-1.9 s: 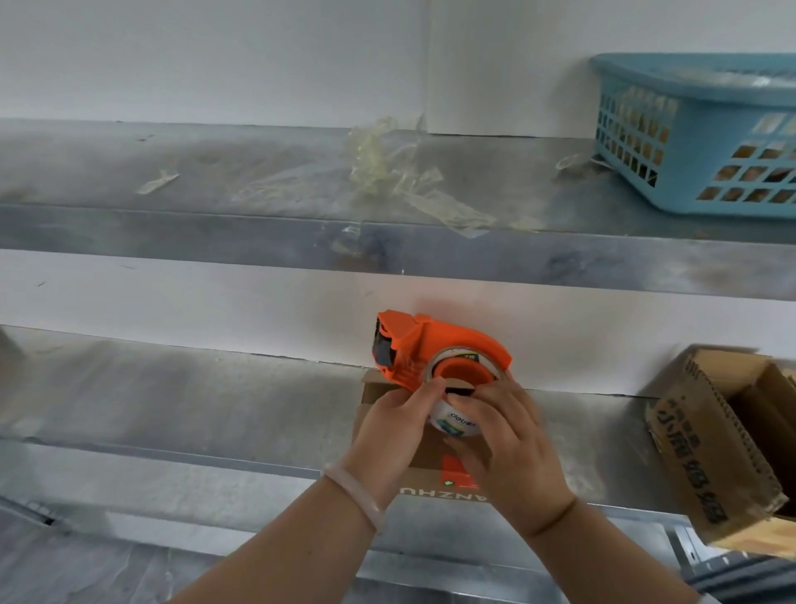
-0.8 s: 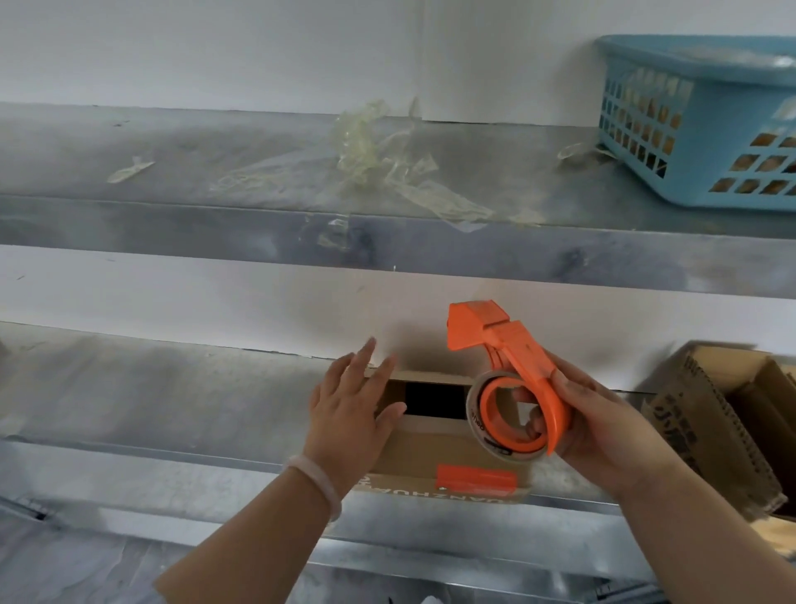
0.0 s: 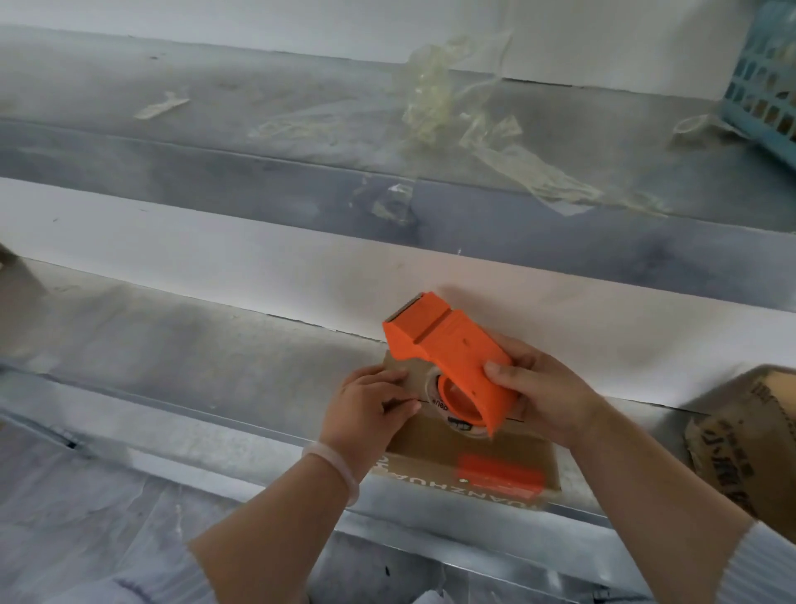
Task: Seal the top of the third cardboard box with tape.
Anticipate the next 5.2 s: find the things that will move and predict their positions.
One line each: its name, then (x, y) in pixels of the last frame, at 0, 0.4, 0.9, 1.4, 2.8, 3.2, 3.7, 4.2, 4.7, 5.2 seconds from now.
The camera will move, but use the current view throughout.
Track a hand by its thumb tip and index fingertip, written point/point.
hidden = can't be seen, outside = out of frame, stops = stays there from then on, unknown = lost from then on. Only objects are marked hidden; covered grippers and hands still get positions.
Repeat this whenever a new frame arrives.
orange tape dispenser: (458, 364) (444, 381) (443, 386) (471, 395) (478, 391) (476, 390) (483, 391) (544, 395) (539, 395) (596, 403)
left hand: (415, 401)/(415, 394) (375, 330)/(397, 356) (381, 323)/(385, 347) (348, 337)/(357, 350) (358, 383)/(358, 367) (429, 433)/(407, 351) (430, 431)/(405, 354) (429, 426)/(407, 354) (459, 437)/(442, 358) (456, 436)/(443, 359)
right hand: (478, 368)/(460, 333) (471, 392)/(440, 347) (473, 396)/(440, 347) (502, 402)/(465, 353) (505, 390)/(471, 346) (509, 394)/(473, 343) (503, 392)/(476, 343) (573, 400)/(528, 348) (551, 394)/(523, 349) (616, 413)/(576, 357)

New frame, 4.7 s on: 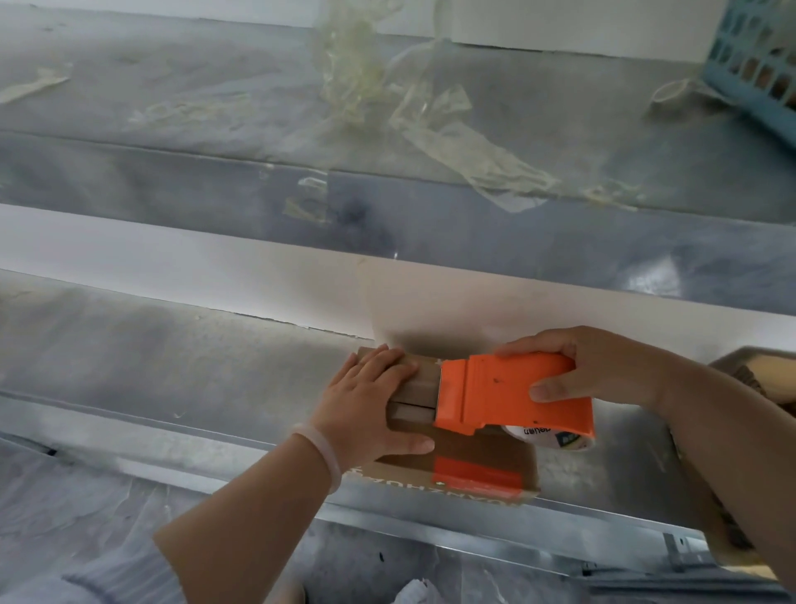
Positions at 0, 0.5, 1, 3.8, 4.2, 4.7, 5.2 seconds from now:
orange tape dispenser: (515, 396) (575, 402) (601, 424) (596, 469) (562, 470) (554, 474) (588, 492)
left hand: (434, 440)/(418, 355) (432, 439)/(418, 356) (431, 441)/(418, 358) (438, 465)/(446, 379) (435, 466)/(448, 382) (458, 470)/(465, 403) (469, 458)/(495, 402)
right hand: (527, 394)/(497, 346) (595, 412)/(553, 352) (613, 427)/(577, 370) (582, 485)/(543, 438) (533, 466)/(514, 417) (527, 461)/(508, 411) (571, 499)/(548, 441)

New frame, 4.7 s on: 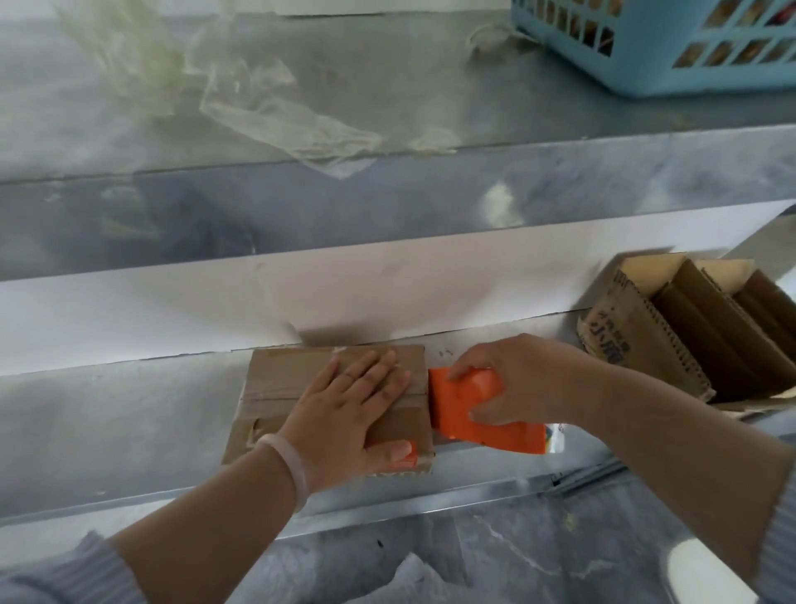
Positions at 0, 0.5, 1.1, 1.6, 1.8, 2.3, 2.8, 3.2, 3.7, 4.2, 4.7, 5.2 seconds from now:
orange tape dispenser: (491, 411) (523, 417) (550, 411) (486, 433) (469, 434) (479, 390) (514, 357) (494, 360) stops
left hand: (411, 438)/(403, 374) (416, 424)/(429, 364) (413, 421)/(430, 366) (413, 420)/(428, 366) (412, 421)/(428, 365) (414, 420)/(419, 380) (409, 427)/(413, 383) (408, 425)/(410, 376) (411, 420)/(399, 358) (410, 416)/(399, 353) (342, 385)/(320, 334) (306, 386)/(325, 346)
right hand: (467, 409)/(441, 369) (510, 427)/(480, 384) (556, 427)/(511, 379) (457, 437)/(441, 391) (447, 431)/(448, 379) (461, 405)/(461, 367) (528, 403)/(488, 351) (496, 435)/(477, 390) (416, 377)/(411, 396) (425, 376)/(426, 397) (347, 394)/(363, 360) (352, 427)/(353, 383)

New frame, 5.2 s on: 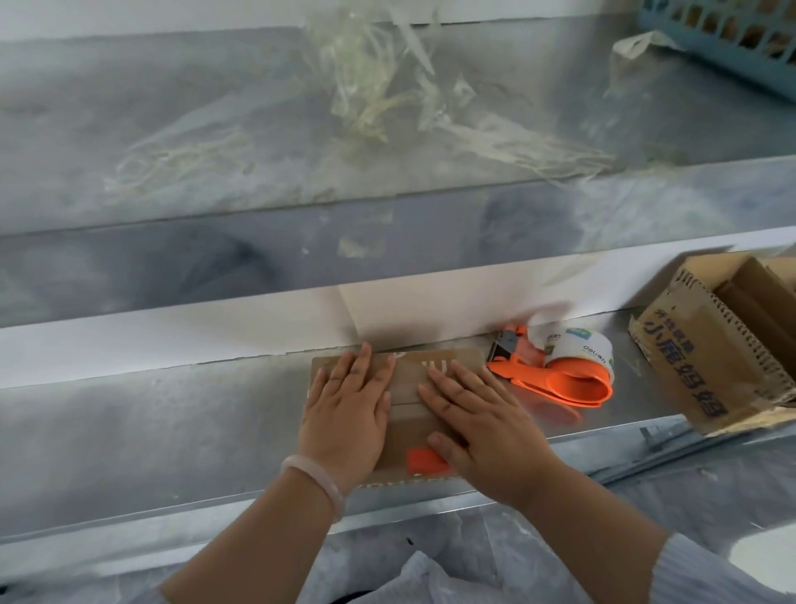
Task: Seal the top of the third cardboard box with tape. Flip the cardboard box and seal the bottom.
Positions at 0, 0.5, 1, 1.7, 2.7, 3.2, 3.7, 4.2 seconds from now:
small cardboard box with red label: (404, 416) (404, 416) (404, 416) (390, 431) (413, 415) stops
left hand: (387, 390)/(394, 349) (379, 420)/(365, 395) (373, 415)/(338, 354) (347, 420)/(311, 357) (444, 504)/(422, 411) (475, 478)/(426, 386) (602, 360)/(587, 375) (553, 385)/(561, 384)
right hand: (429, 429)/(422, 385) (430, 424)/(441, 393) (438, 425)/(459, 356) (433, 419)/(438, 358) (563, 368)/(607, 291) (571, 402)/(586, 353) (580, 412)/(608, 376) (615, 347)/(586, 341)

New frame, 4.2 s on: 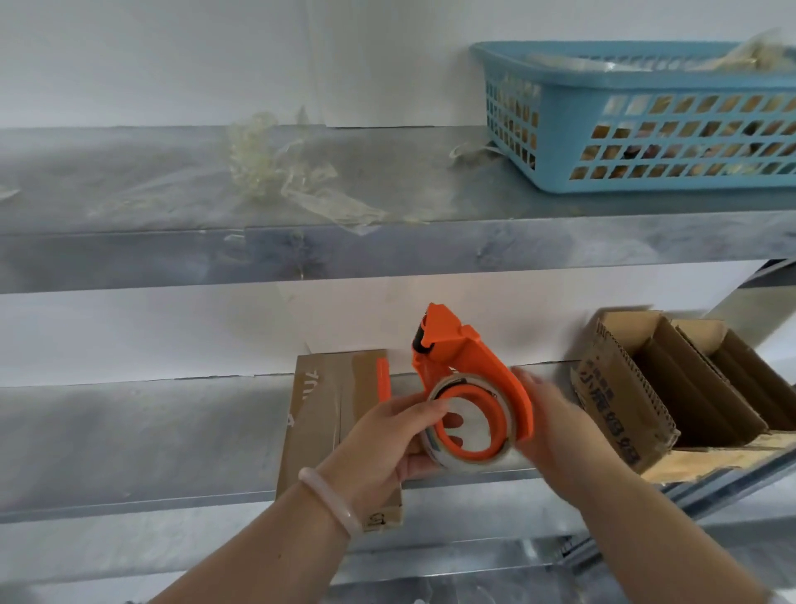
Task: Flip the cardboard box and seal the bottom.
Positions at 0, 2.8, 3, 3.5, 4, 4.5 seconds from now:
orange tape dispenser: (470, 391) hidden (480, 523) (468, 527) (464, 520) (473, 520)
left hand: (444, 403)/(458, 406) (256, 488)/(265, 493) (253, 482)/(262, 492) (251, 487)/(257, 498) (273, 490)/(255, 469) (381, 472)/(384, 435)

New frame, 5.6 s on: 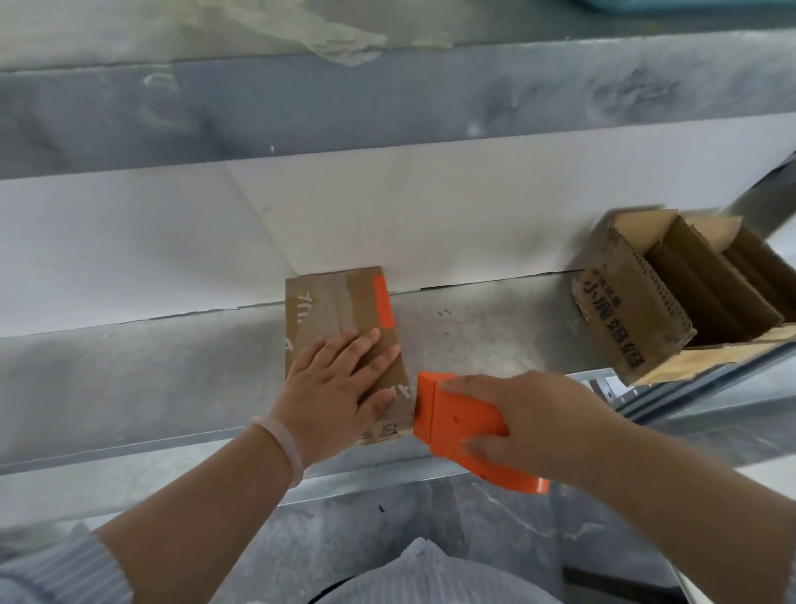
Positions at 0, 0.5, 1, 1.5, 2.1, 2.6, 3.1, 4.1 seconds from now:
orange tape dispenser: (475, 431) (501, 447) (529, 444) (496, 443) (443, 410) (447, 439) (510, 354) (471, 331)
left hand: (390, 383)/(389, 352) (389, 393)/(402, 356) (383, 393)/(404, 352) (387, 394)/(399, 362) (390, 392)/(402, 358) (390, 392)/(406, 352) (389, 389)/(397, 365) (390, 389)/(388, 343)
right hand: (457, 435)/(433, 366) (484, 439)/(456, 407) (528, 458)/(497, 438) (471, 441)/(444, 412) (439, 424)/(426, 416) (444, 428)/(440, 410) (497, 364)/(497, 320) (473, 385)/(459, 358)

